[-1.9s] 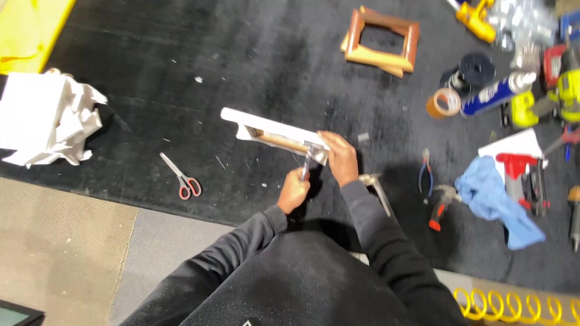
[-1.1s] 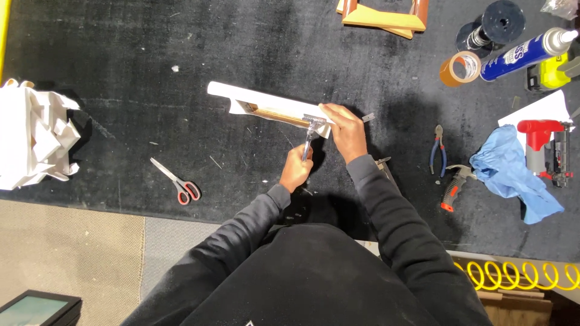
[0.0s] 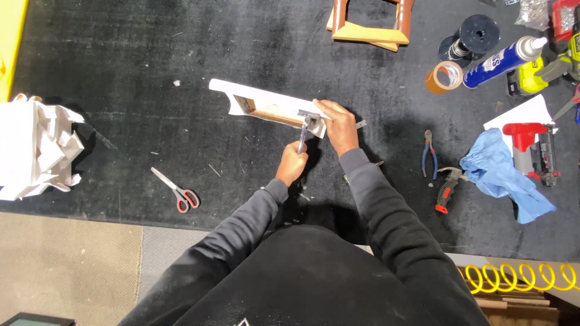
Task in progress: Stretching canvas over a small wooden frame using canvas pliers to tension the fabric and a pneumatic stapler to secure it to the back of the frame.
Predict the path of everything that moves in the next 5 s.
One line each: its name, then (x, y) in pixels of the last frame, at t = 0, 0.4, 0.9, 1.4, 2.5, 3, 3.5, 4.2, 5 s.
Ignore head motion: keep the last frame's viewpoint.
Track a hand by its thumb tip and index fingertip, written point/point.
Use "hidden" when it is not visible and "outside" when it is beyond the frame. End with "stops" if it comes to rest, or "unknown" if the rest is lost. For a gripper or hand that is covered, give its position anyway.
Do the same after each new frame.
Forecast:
white canvas on small wooden frame: (271, 106) (271, 104) (272, 102) (274, 102) (274, 100) (272, 101) (272, 105) (282, 121) (293, 154)
metal canvas pliers: (304, 131) (305, 129) (306, 131) (309, 131) (302, 134) (297, 145) (305, 130) (317, 139) (268, 169)
metallic pneumatic stapler with yellow hose: (376, 166) (376, 166) (376, 166) (376, 166) (317, 142) (307, 139) (349, 157) (373, 170) (398, 184)
left hand: (303, 155)/(305, 155) (303, 153)/(305, 152) (303, 154)/(305, 152) (306, 153)/(308, 153) (301, 152)/(304, 151) (308, 149)/(306, 152) (307, 153)/(308, 154) (325, 165)/(322, 162) (278, 199)/(276, 183)
right hand: (323, 113)/(314, 102) (323, 109)/(316, 97) (322, 108)/(315, 96) (322, 120)/(321, 95) (308, 165)/(315, 142) (295, 160)/(303, 138) (342, 177)/(355, 151) (334, 123)/(332, 101) (305, 150)/(286, 141)

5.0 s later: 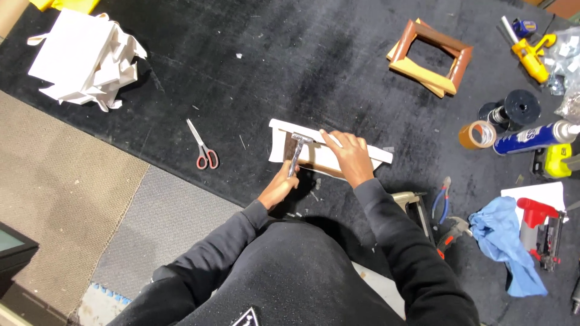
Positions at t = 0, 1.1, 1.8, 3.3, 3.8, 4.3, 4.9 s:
white canvas on small wooden frame: (324, 149) (321, 151) (322, 153) (326, 162) (327, 159) (326, 165) (304, 162)
metal canvas pliers: (296, 154) (291, 157) (291, 159) (291, 166) (282, 181) (279, 191) (283, 164)
metallic pneumatic stapler with yellow hose: (412, 210) (412, 210) (412, 210) (364, 216) (292, 157) (287, 162) (291, 163)
left hand: (296, 184)/(298, 170) (290, 180)/(290, 180) (289, 180)/(289, 179) (288, 190)/(289, 190) (286, 186)/(288, 188) (288, 194)/(286, 193) (292, 204)/(290, 200)
right hand: (335, 150)/(323, 135) (336, 150)/(324, 138) (335, 152)/(324, 140) (359, 239)/(371, 213) (285, 195)/(298, 163) (288, 194)/(295, 173) (297, 183)/(300, 185)

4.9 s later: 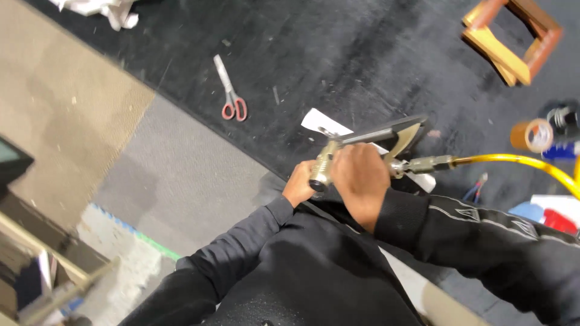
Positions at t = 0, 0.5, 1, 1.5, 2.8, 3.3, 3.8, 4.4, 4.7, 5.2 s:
white canvas on small wooden frame: (349, 136) (319, 124) (356, 140) (373, 142) (360, 105) (358, 106) (363, 95) (363, 130) (373, 130) (373, 140)
metal canvas pliers: (324, 134) (319, 135) (327, 152) (329, 143) hidden hidden (251, 137) (306, 84) (332, 78) (337, 110)
metallic pneumatic stapler with yellow hose: (362, 149) (354, 135) (396, 184) (410, 204) hidden hidden hidden (429, 209) stops
left hand: (327, 180)/(324, 174) (321, 177)/(317, 183) (315, 175)/(311, 175) (320, 165)/(315, 165) unknown
right hand: (349, 165)/(352, 168) (346, 143)/(348, 154) (399, 193)/(387, 186) (393, 214)/(415, 197) (350, 85)/(342, 63) (351, 82)/(340, 68) (368, 62)/(359, 26) (400, 120)/(418, 100) (413, 121)/(421, 115) (399, 147)/(406, 147)

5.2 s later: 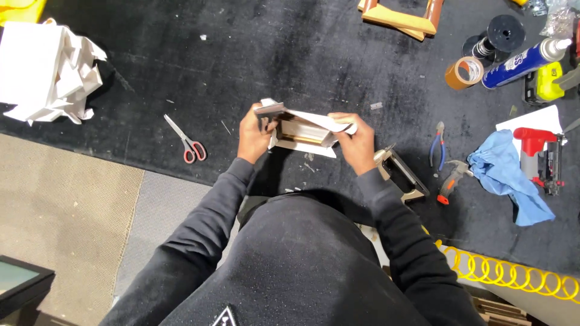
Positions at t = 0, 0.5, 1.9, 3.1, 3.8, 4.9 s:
metal canvas pliers: (266, 118) (257, 139) (308, 141) stops
metallic pneumatic stapler with yellow hose: (401, 174) (401, 174) (401, 174) (401, 174) (391, 170) (334, 190)
left hand: (276, 121)/(273, 116) (272, 160)/(270, 154) (315, 174)/(310, 157) (307, 153)/(310, 154) stops
right hand: (329, 126)/(333, 124) (337, 119)/(335, 123) (333, 117)/(334, 126) (336, 109)/(334, 121) (370, 160)/(390, 143) (329, 216)/(338, 200)

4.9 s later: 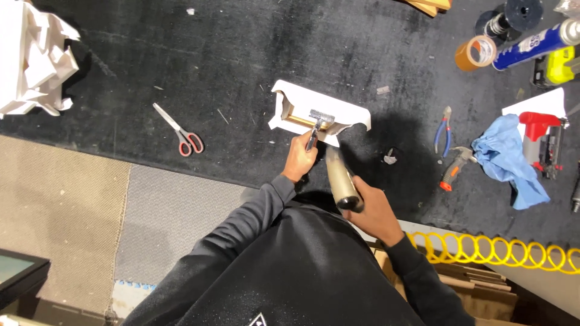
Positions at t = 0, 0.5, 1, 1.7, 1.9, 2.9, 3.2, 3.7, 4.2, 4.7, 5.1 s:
metal canvas pliers: (314, 130) (313, 114) (312, 114) (311, 123) (310, 122) (314, 123) (330, 128) (335, 129) (335, 130) (329, 138) (331, 139)
metallic pneumatic stapler with yellow hose: (343, 184) (319, 141) (324, 144) (369, 174) (401, 170) (410, 166) (410, 166) (410, 166) (410, 166) (410, 166) (406, 162)
left hand: (311, 147)/(313, 148) (317, 151)/(316, 148) (321, 150)/(321, 128) (307, 146)/(309, 148) (307, 146)/(309, 147) (311, 150)/(313, 148) (329, 161)/(330, 154) (329, 154)/(331, 153) (332, 146)/(333, 148) (323, 161)/(326, 162) (326, 164)/(327, 164)
right hand: (342, 214)/(350, 197) (309, 164)/(324, 153) (314, 166)/(328, 152) (356, 192)/(365, 172) (378, 171)/(398, 160) (372, 116)/(369, 116) (366, 116)/(363, 116) (366, 113)/(363, 112) (367, 108)/(363, 108) (364, 122)/(365, 115) (388, 172)/(405, 154)

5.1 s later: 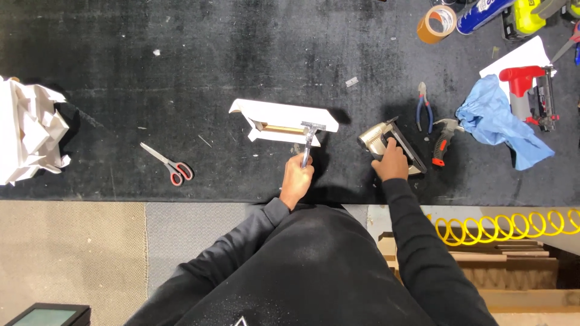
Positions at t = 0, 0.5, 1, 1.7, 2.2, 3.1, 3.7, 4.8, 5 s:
white canvas on small wooden frame: (284, 120) (283, 119) (283, 119) (288, 115) (271, 126) (278, 130) stops
metal canvas pliers: (308, 143) (309, 141) (301, 145) (312, 136) (290, 162) (234, 99) (196, 123) (261, 141) (261, 140)
metallic pneumatic stapler with yellow hose: (391, 149) (338, 162) (319, 149) (386, 154) (384, 162) stops
left hand: (308, 168)/(309, 167) (309, 167)/(310, 167) (314, 164)/(317, 165) (317, 159)/(315, 158) (291, 179)/(285, 181) (244, 114)/(235, 112) (224, 128)/(221, 128) (273, 174)/(266, 159) (277, 173)/(267, 159)
right hand: (377, 163)/(390, 141) (333, 190)/(338, 164) (314, 175)/(322, 165) (372, 161)/(387, 142) (279, 132)/(274, 93) (285, 121)/(272, 104) (287, 117)/(275, 101) (285, 112)/(272, 97) (284, 111)/(271, 97)

